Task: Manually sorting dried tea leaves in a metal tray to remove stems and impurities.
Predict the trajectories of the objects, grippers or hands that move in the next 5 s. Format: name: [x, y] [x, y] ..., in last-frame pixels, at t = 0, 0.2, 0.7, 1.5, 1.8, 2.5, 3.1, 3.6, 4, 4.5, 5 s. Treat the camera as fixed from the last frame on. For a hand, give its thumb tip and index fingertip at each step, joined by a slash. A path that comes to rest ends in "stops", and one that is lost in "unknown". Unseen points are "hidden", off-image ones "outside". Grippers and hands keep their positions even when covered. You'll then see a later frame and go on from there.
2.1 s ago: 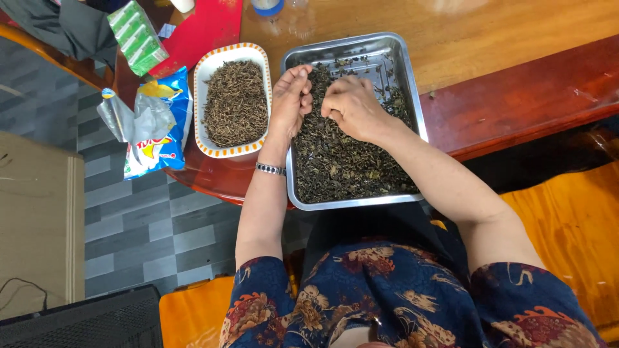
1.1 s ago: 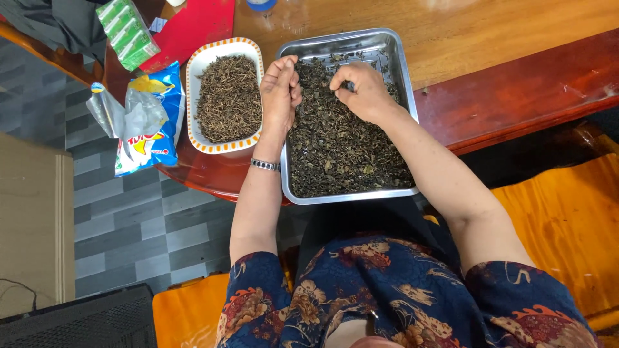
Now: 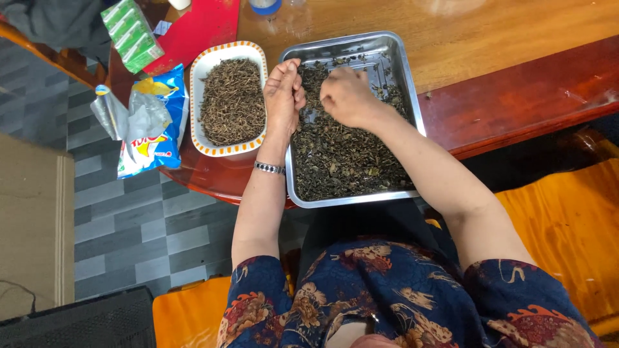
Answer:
left hand: [293, 65]/[299, 62] [299, 66]/[305, 65] [298, 67]/[305, 65] [301, 68]/[307, 67] [303, 67]/[308, 67] [305, 68]/[310, 68] [319, 79]/[324, 75] [320, 80]/[319, 70] [323, 83]/[323, 74] [312, 73]/[321, 73] [328, 84]/[325, 73]
right hand: [322, 106]/[328, 111] [335, 91]/[338, 100] [342, 85]/[338, 79] [339, 120]/[340, 118] [341, 97]/[338, 98] [346, 90]/[344, 88] [341, 84]/[335, 86] [338, 92]/[339, 92] [344, 108]/[343, 112] [336, 82]/[333, 79] [330, 83]/[325, 87]

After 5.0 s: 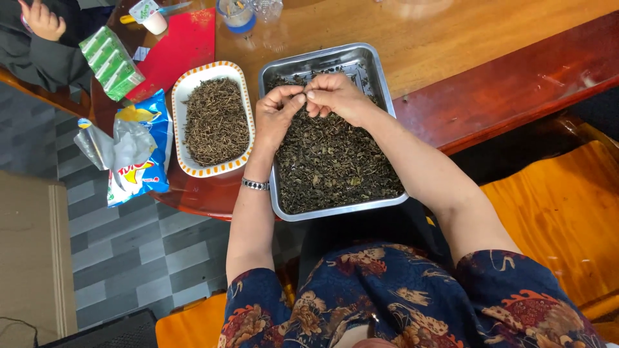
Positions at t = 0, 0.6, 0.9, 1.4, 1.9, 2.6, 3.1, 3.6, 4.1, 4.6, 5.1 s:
small dried tea sprig: hidden hidden hidden hidden hidden hidden hidden hidden [328, 106] [316, 107] hidden
left hand: [307, 95]/[302, 85] [291, 89]/[289, 83] [293, 90]/[291, 83] [295, 91]/[293, 83] [296, 91]/[295, 84] [324, 132]/[323, 131] [318, 139]/[324, 133] [317, 139]/[325, 134] [315, 122]/[317, 115] [313, 106]/[314, 108] [291, 95]/[285, 100]
right hand: [308, 94]/[304, 98] [309, 119]/[312, 119] [308, 141]/[314, 139] [312, 110]/[313, 112] [315, 125]/[315, 130] [322, 100]/[327, 107] [337, 109]/[330, 113] [337, 122]/[335, 123] [329, 105]/[327, 106] [321, 107]/[316, 107] [331, 118]/[328, 116]

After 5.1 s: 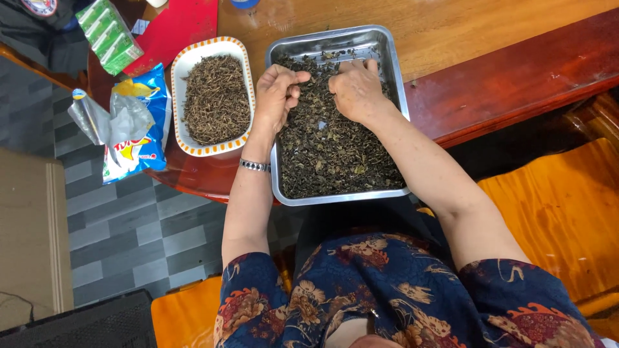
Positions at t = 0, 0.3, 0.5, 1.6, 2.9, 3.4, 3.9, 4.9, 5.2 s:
left hand: [296, 75]/[289, 80] [295, 73]/[291, 79] [294, 73]/[299, 66] [301, 70]/[308, 68] [293, 70]/[291, 76] [297, 73]/[293, 76] [303, 77]/[298, 74] [309, 76]/[304, 86] [298, 69]/[301, 81]
right hand: [336, 102]/[333, 100] [332, 98]/[329, 98] [332, 86]/[327, 90] [322, 98]/[319, 97] [322, 93]/[320, 90] [316, 101]/[314, 99] [319, 82]/[319, 83] [313, 91]/[316, 80] [325, 105]/[324, 104]

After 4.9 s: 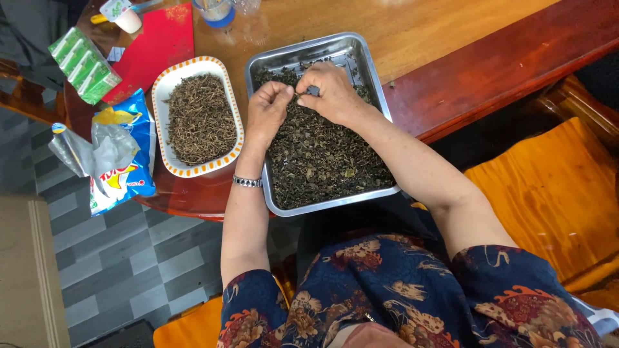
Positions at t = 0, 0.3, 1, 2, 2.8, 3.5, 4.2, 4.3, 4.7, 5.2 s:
left hand: [291, 88]/[288, 99] [279, 82]/[283, 94] [275, 89]/[275, 94] [284, 84]/[282, 82] [279, 86]/[288, 81] [284, 88]/[287, 82] [279, 83]/[278, 84] [285, 89]/[286, 80] [293, 94]/[294, 87] [265, 85]/[263, 84]
right hand: [297, 103]/[299, 92] [309, 115]/[309, 114] [303, 120]/[309, 121] [303, 112]/[305, 113] [310, 112]/[310, 115] [300, 91]/[298, 93] [299, 91]/[297, 92] [299, 92]/[296, 89] [298, 95]/[295, 94] [303, 96]/[303, 99]

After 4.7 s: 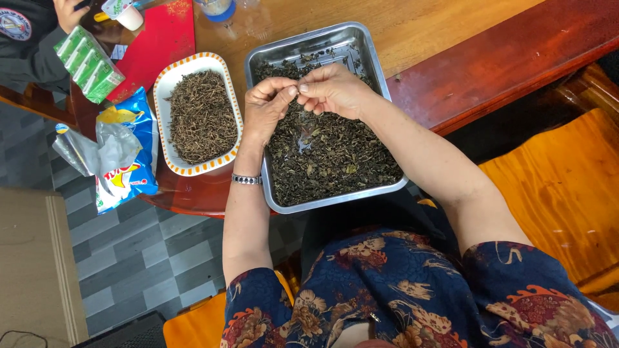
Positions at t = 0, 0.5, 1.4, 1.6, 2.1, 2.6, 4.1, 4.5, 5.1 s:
left hand: [293, 90]/[294, 83] [265, 81]/[263, 80] [271, 84]/[270, 77] [282, 82]/[280, 78] [299, 90]/[295, 89] [297, 89]/[296, 91] [275, 74]/[280, 90] [275, 74]/[274, 85] [282, 77]/[273, 90]
right hand: [298, 92]/[295, 90] [305, 92]/[304, 95] [299, 104]/[301, 107] [299, 93]/[300, 96] [296, 89]/[301, 89] [296, 89]/[301, 89] [304, 121]/[309, 118] [298, 107]/[309, 103] [313, 109]/[306, 111]

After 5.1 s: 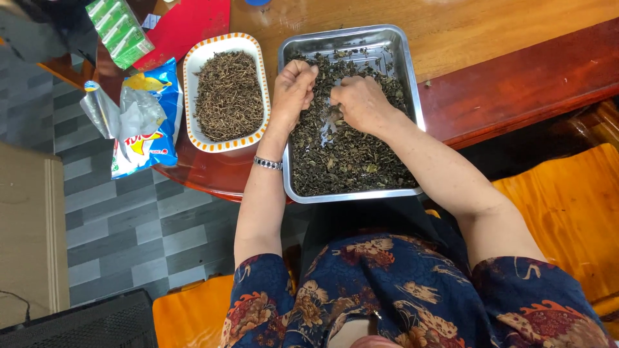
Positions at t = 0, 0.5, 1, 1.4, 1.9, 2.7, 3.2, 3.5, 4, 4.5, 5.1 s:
left hand: [317, 68]/[307, 79] [314, 74]/[303, 79] [316, 84]/[310, 78] [311, 81]/[316, 74] [316, 76]/[325, 71] [315, 75]/[327, 73] [301, 60]/[311, 62] [302, 62]/[312, 64] [316, 70]/[322, 72] [308, 66]/[317, 70] [297, 61]/[310, 64]
right hand: [340, 104]/[333, 106] [336, 74]/[348, 87] [352, 115]/[357, 83] [351, 108]/[341, 92] [340, 102]/[327, 101] [341, 97]/[341, 97] [310, 125]/[315, 112] [316, 114]/[320, 115] [331, 76]/[329, 83] [331, 87]/[328, 82] [312, 122]/[312, 114]

